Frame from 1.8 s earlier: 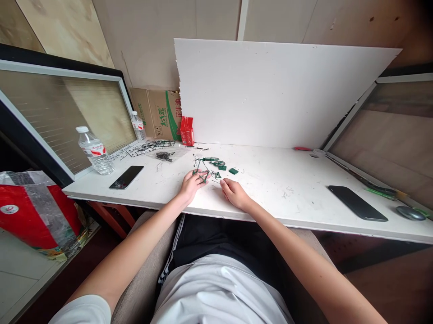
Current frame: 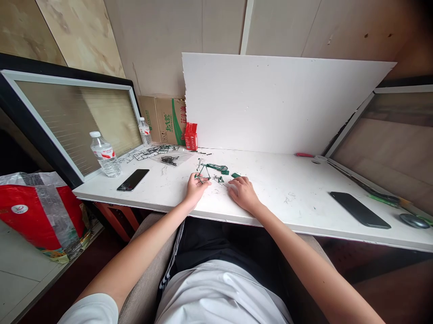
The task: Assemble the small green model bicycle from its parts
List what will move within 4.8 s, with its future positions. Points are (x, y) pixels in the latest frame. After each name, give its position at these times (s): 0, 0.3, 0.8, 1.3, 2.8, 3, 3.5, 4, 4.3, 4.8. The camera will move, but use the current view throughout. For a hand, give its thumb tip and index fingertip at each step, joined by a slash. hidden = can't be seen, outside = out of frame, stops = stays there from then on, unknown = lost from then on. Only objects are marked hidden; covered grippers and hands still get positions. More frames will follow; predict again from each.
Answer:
green model bicycle frame: (202, 175) (204, 175) (206, 174) (206, 177) (213, 181) (215, 183) (215, 184) stops
left hand: (210, 182)/(201, 177) (211, 183)/(202, 176) (212, 184)/(203, 177) (213, 184)/(205, 179) (220, 187)/(213, 183) (223, 190)/(218, 186) (221, 191)/(218, 185) stops
right hand: (230, 188)/(228, 184) (224, 196)/(223, 175) (228, 190)/(223, 181) (230, 192)/(224, 179) (232, 187)/(225, 184) (231, 185)/(229, 178) (227, 190)/(224, 181) stops

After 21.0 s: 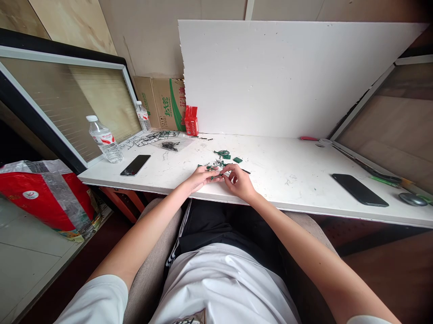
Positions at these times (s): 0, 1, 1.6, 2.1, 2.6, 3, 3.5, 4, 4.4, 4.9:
small black screwdriver: (246, 171) (246, 171) (246, 171) (246, 171) (246, 171) (244, 173) (242, 176) stops
left hand: (219, 172)/(218, 169) (219, 172)/(218, 169) (219, 173)/(218, 169) (219, 172)/(218, 170) (217, 170)/(218, 170) (216, 166)/(215, 167) (211, 163)/(212, 162) (213, 165)/(214, 164) stops
right hand: (224, 176)/(224, 171) (225, 176)/(224, 171) (224, 176)/(224, 171) (224, 176)/(223, 171) (227, 176)/(222, 170) (231, 171)/(229, 168) (232, 174)/(229, 173) (237, 180)/(234, 184) stops

